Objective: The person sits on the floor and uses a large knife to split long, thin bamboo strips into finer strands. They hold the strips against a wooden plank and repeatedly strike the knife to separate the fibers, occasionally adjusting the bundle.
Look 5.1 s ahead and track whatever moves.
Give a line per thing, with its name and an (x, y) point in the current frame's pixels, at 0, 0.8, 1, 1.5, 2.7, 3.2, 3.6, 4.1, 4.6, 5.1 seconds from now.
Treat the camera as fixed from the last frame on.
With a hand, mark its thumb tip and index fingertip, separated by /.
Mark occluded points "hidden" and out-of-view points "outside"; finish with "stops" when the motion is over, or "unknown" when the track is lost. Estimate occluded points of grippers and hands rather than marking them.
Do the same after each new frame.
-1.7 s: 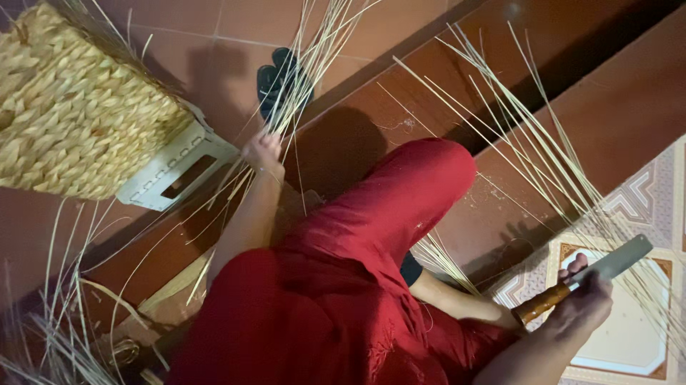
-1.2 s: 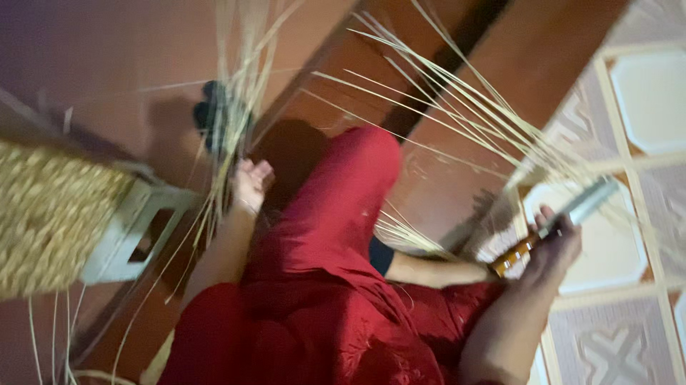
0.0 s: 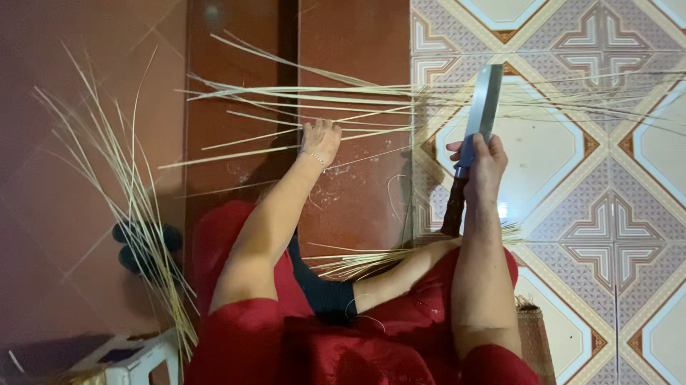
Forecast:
large knife with wooden handle: (472, 150) (430, 169) (424, 166) (414, 168) (452, 162) (392, 172) (395, 171) (419, 164) (385, 174) (423, 162)
long thin bamboo strip: (319, 143) (325, 122) (295, 145) (320, 163) (288, 147) (266, 180) (272, 169) (274, 160) (277, 181) (265, 160)
left hand: (333, 138)/(333, 133) (338, 122)/(337, 127) (329, 138)/(328, 142) (356, 159)/(358, 162) (330, 132)/(334, 128) (363, 149)/(362, 148) (369, 151)/(365, 150) (352, 153)/(349, 151) (367, 155)/(363, 154) (335, 154)/(332, 153)
right hand: (476, 134)/(471, 139) (429, 147)/(422, 142) (430, 149)/(421, 132) (419, 150)/(414, 135) (462, 142)/(453, 133) (389, 151)/(388, 141) (393, 155)/(393, 149) (421, 144)/(425, 141) (387, 157)/(390, 151) (427, 142)/(430, 139)

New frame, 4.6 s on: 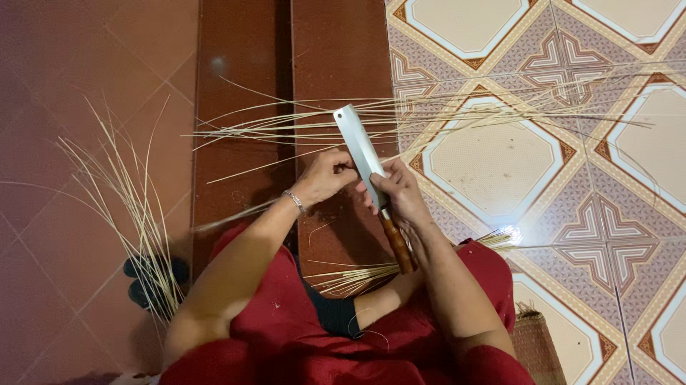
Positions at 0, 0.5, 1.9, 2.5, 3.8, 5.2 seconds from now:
large knife with wooden handle: (375, 189) (411, 176) (379, 187) (400, 178) (390, 179) (345, 188)
long thin bamboo strip: (273, 203) (261, 183) (271, 202) (272, 185) (271, 189) (247, 193)
left hand: (357, 173)/(354, 172) (328, 174)/(325, 173) (358, 175)/(355, 174) (324, 179)/(322, 175) (366, 167)/(365, 168) (334, 160)/(332, 159)
right hand: (376, 174)/(379, 167) (412, 157)/(415, 154) (378, 173)/(381, 166) (400, 161)/(404, 158) (390, 163)/(393, 160) (343, 172)/(347, 158)

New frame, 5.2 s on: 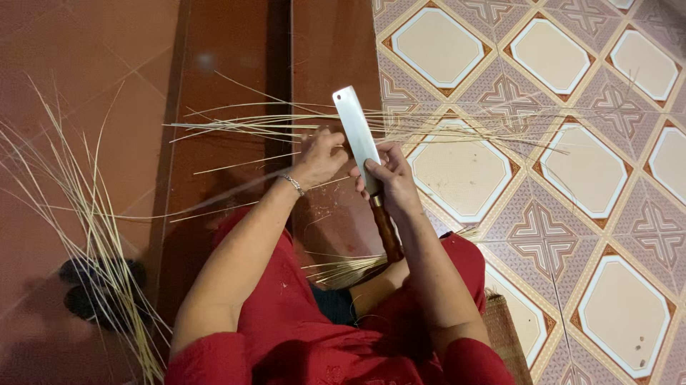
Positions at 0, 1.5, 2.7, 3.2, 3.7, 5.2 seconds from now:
large knife with wooden handle: (369, 175) (483, 171) (499, 175) (392, 176) (424, 169) (375, 182)
long thin bamboo strip: (268, 176) (260, 164) (274, 155) (292, 155) (284, 165) (280, 184)
left hand: (350, 154)/(346, 152) (308, 158)/(303, 158) (293, 157)/(289, 158) (352, 150)/(352, 150) (336, 158)/(336, 160) (351, 163)/(347, 165)
right hand: (369, 160)/(372, 149) (495, 155)/(500, 145) (514, 161)/(518, 151) (396, 162)/(391, 148) (425, 153)/(423, 144) (376, 168)/(378, 159)

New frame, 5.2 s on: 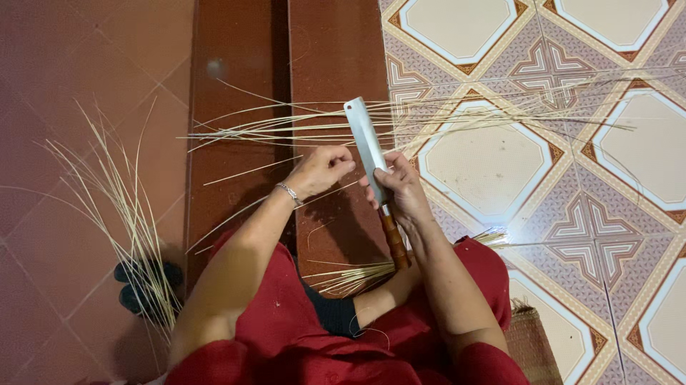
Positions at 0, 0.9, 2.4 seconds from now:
large knife with wooden handle: (378, 184) (376, 184) (389, 175)
long thin bamboo strip: (279, 192) (274, 190) (261, 183)
left hand: (353, 165)/(350, 166) (353, 166)/(351, 162) (337, 165)/(335, 166)

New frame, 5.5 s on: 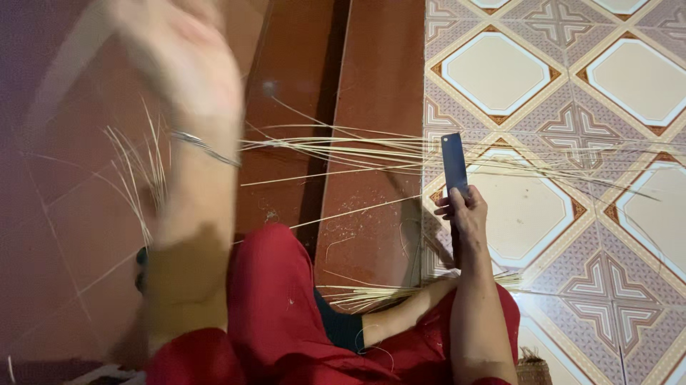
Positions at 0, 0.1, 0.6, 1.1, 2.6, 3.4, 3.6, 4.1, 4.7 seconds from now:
large knife with wooden handle: (458, 199) (459, 199) (415, 192) (409, 186) (402, 198) (413, 195) (396, 199) (416, 193) (396, 197)
long thin bamboo strip: (123, 11) (226, 81) (324, 153) (336, 158) (314, 182) (306, 174) (314, 187) (306, 173) (305, 184)
left hand: outside (239, 50)/(257, 48) (323, 148)/(326, 153) (354, 156)/(357, 175) (373, 181)/(373, 182) (349, 176)/(350, 172) (377, 186)/(378, 183) (347, 178)/(343, 179) (380, 185)/(382, 185)
right hand: (452, 191)/(450, 192) (455, 191)/(452, 190) (417, 183)/(414, 157) (406, 176)/(416, 152) (404, 190)/(407, 182) (415, 186)/(418, 178) (398, 192)/(401, 183) (419, 186)/(423, 179) (398, 192)/(402, 183)

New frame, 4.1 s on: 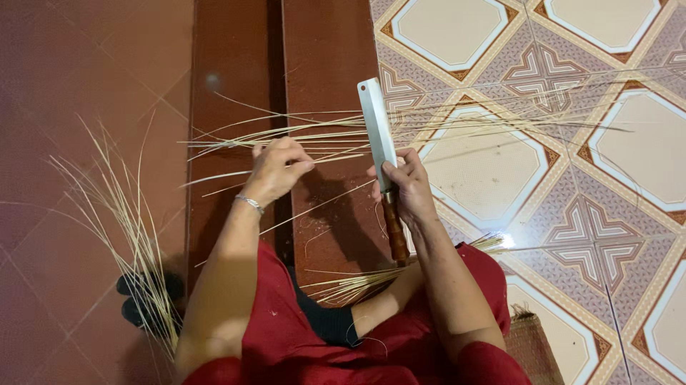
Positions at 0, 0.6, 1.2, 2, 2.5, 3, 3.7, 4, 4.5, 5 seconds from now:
large knife with wooden handle: (385, 171) (365, 179) (383, 172) (376, 173) (386, 169) (381, 170) (422, 155) (408, 163) (465, 170) (534, 188)
long thin bamboo strip: (268, 169) (268, 181) (267, 161) (265, 173) (268, 171) (269, 167) (280, 167) (274, 169) (274, 154) (224, 165)
left hand: (312, 167)/(308, 169) (349, 167)/(351, 167) (319, 171)/(318, 162) (335, 169)/(335, 165) (330, 162)/(329, 160) (333, 162)/(331, 163) (317, 159)/(315, 159) (328, 154)/(325, 152) (297, 164)/(303, 159) (242, 158)/(244, 157)
right hand: (386, 163)/(390, 155) (365, 173)/(369, 163) (384, 163)/(388, 156) (375, 166)/(380, 157) (388, 162)/(393, 153) (382, 163)/(387, 154) (424, 146)/(427, 136) (410, 156)/(410, 138) (469, 141)/(475, 137) (523, 148)/(524, 154)

